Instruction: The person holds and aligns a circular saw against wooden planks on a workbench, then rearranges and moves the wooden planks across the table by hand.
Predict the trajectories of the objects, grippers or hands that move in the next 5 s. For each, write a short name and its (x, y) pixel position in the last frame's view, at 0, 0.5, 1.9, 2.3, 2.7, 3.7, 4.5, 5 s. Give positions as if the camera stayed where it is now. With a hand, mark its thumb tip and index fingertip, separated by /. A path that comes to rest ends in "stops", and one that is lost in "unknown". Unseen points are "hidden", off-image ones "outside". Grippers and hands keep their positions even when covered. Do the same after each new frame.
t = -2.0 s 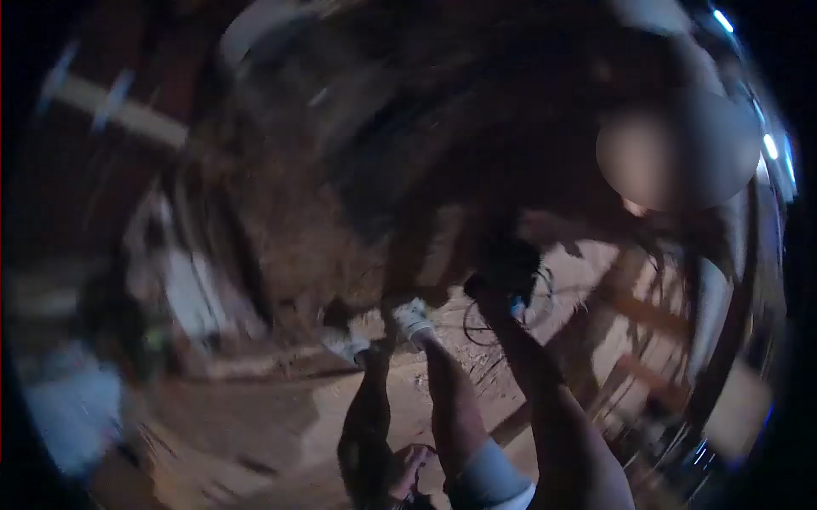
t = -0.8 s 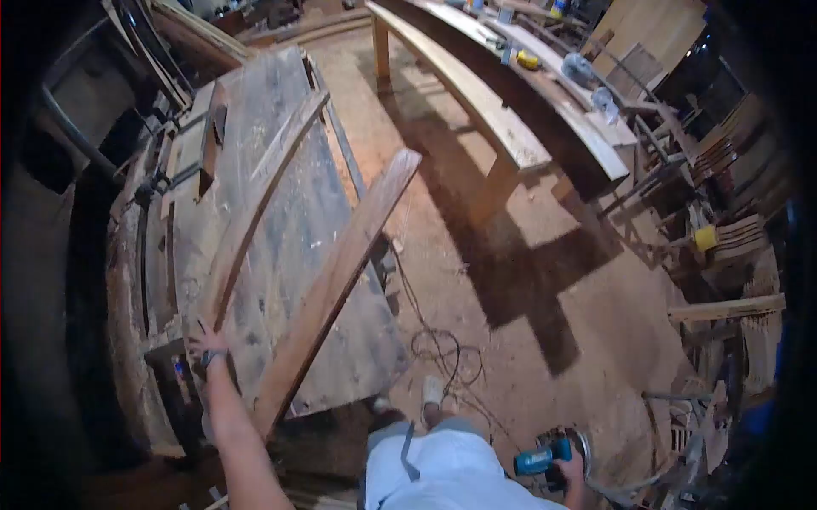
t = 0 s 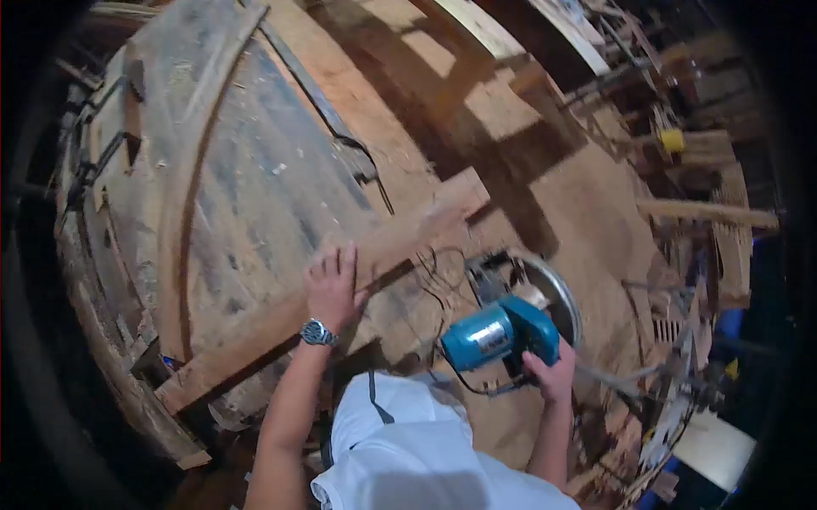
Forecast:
teal circular saw: (511, 321) (509, 333) (495, 339) (493, 342) (494, 342) (495, 338) (493, 332) (491, 328)
wide reddish wooden plank: (325, 287) (314, 306) (309, 260) (312, 256) (313, 256) (313, 257) (313, 261) (314, 264)
left hand: (363, 291)/(348, 244) (368, 335)/(361, 293) (405, 305)/(388, 268) (406, 300)/(390, 267) (411, 305)/(395, 268) stops
right hand: (524, 356)/(533, 334) (522, 368)/(530, 345) (530, 346)/(514, 350) (531, 343)/(513, 350) (532, 342)/(515, 352) (532, 338)/(516, 345) (531, 332)/(514, 339) (530, 327)/(513, 337)

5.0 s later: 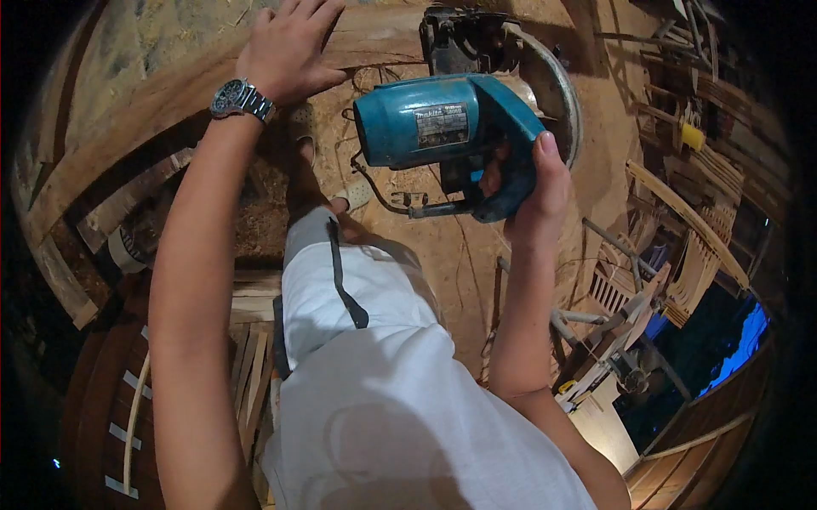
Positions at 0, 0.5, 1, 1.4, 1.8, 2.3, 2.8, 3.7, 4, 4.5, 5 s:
teal circular saw: (467, 115) (466, 105) (462, 95) (461, 87) (460, 80) (459, 81) (466, 91) (465, 114) (468, 120) (469, 112) (468, 93)
right hand: (544, 132)/(500, 151) (545, 120)/(499, 141) (542, 108)/(498, 129) (544, 98)/(499, 121) (544, 88)/(498, 114) (541, 88)/(498, 116) (545, 107)/(498, 128) (533, 144)/(489, 157) (533, 147)/(492, 160) (543, 137)/(498, 155) (542, 108)/(501, 134)

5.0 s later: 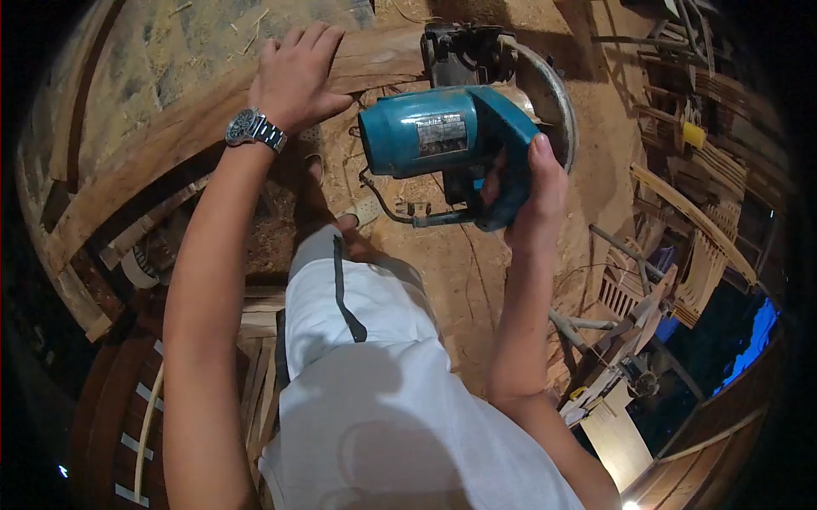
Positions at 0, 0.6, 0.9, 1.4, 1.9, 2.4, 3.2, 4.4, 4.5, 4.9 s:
teal circular saw: (468, 124) (465, 107) (464, 100) (471, 75) (469, 76) (467, 76) (479, 123) (524, 265) (525, 267) (560, 253)
wide reddish wooden plank: (259, 102) (256, 102) (256, 100) (274, 75) (306, 52) (305, 51) (299, 56) (338, 50) (334, 60) (324, 95)
left hand: (339, 93)/(339, 31) (343, 89)/(339, 28) (342, 88)/(338, 27) (345, 94)/(343, 22) (349, 81)/(352, 17) (349, 83)/(352, 17) (350, 83)/(350, 19) (344, 79)/(351, 14) (338, 91)/(347, 19) (355, 128)/(364, 42)
right hand: (537, 136)/(500, 160) (537, 110)/(498, 135) (537, 103)/(498, 129) (536, 97)/(500, 118) (553, 102)/(505, 118) (551, 102)/(502, 119) (553, 172)/(506, 178) (516, 289)/(515, 286) (515, 289)/(516, 285) (551, 297)/(553, 283)

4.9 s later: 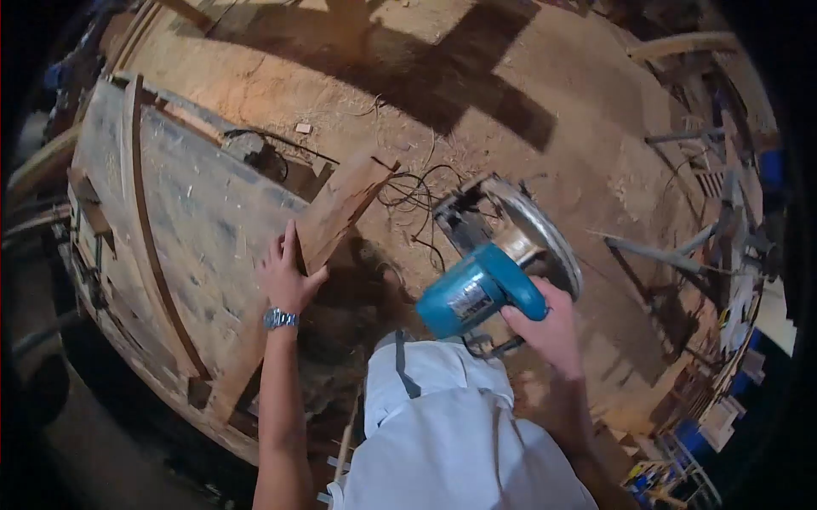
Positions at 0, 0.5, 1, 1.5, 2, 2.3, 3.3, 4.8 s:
teal circular saw: (495, 268) (402, 264) (450, 308) (451, 307) (449, 309) (446, 309) (427, 305) (433, 301)
wide reddish wooden plank: (294, 268) (273, 315) (293, 360) (293, 356) (295, 357) (295, 359) (299, 367) (303, 367)
left hand: (327, 270)/(290, 225) (329, 286)/(287, 244) (355, 322)/(308, 276) (355, 316)/(310, 275) (355, 317)/(311, 275) (357, 321)/(312, 279) (361, 327)/(313, 282) (365, 328)/(312, 288)
right hand: (503, 312)/(509, 295) (429, 303)/(432, 278) (485, 353)/(485, 324) (494, 344)/(499, 316) (489, 340)/(491, 311) (487, 339)/(489, 312) (472, 330)/(478, 312) (485, 339)/(486, 310)

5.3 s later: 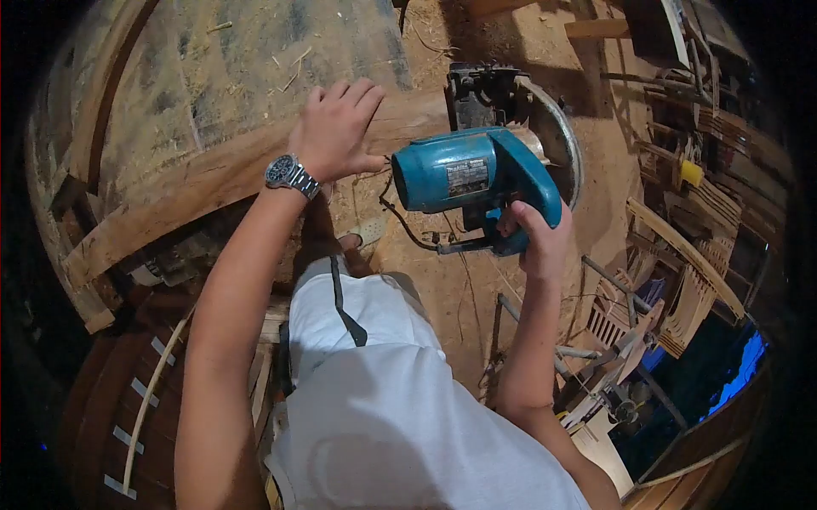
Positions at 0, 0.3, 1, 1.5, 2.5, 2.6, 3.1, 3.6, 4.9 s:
teal circular saw: (486, 159) (483, 167) (485, 159) (487, 150) (496, 98) (523, 117) (563, 281) (537, 296) (530, 254)
wide reddish wooden plank: (283, 150) (283, 147) (282, 154) (280, 155) (271, 165) (276, 161) (370, 127) (399, 125) (354, 88)
left hand: (374, 158)/(379, 89) (377, 152)/(376, 88) (373, 161)/(379, 91) (371, 161)/(380, 91) (369, 158)/(379, 93) (370, 158)/(377, 92) (378, 160)/(390, 85) (408, 153)/(392, 95) (434, 109)/(474, 77)
right hand: (513, 203)/(514, 191) (510, 213)/(511, 200) (513, 203)/(514, 195) (518, 190)/(518, 183) (529, 120)/(526, 123) (556, 154)/(552, 147) (563, 299)/(563, 296) (539, 310)/(541, 306) (532, 271)/(532, 270)

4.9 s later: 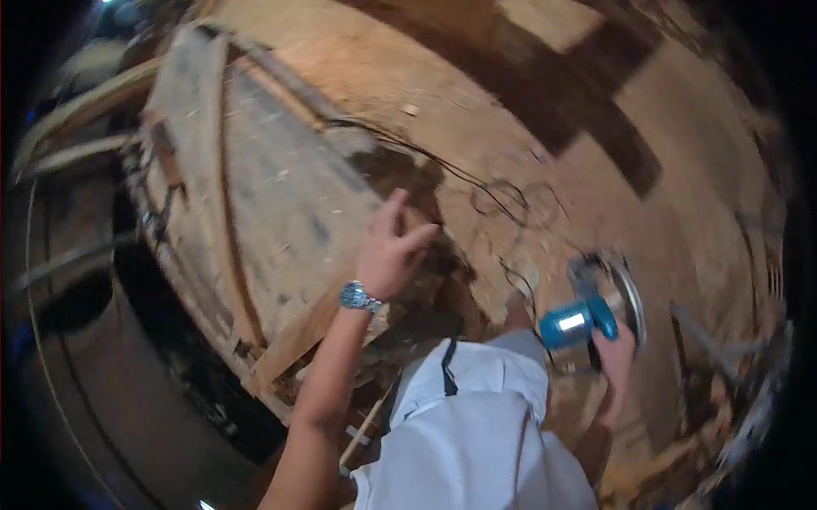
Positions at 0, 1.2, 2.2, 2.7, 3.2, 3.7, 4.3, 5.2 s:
teal circular saw: (592, 312) (527, 282) (531, 330) (511, 375) (482, 356) (473, 374) stops
wide reddish wooden plank: (338, 293) (188, 233) (203, 263) stops
long wooden plank with dark streaks: (217, 198) (217, 198) (340, 273) (352, 307) (336, 335) (343, 345) (337, 344) (335, 342)
left hand: (416, 253)/(419, 216) (204, 213)/(189, 217) (321, 335)/(290, 301) (356, 343)/(318, 308) (409, 308)/(369, 275) stops
right hand: (595, 332)/(599, 327) (547, 294)/(551, 288) (541, 362)/(553, 345) (516, 410)/(531, 388) (494, 387)/(506, 368) (488, 396)/(500, 381) (496, 398)/(503, 388) (494, 396)/(505, 390)

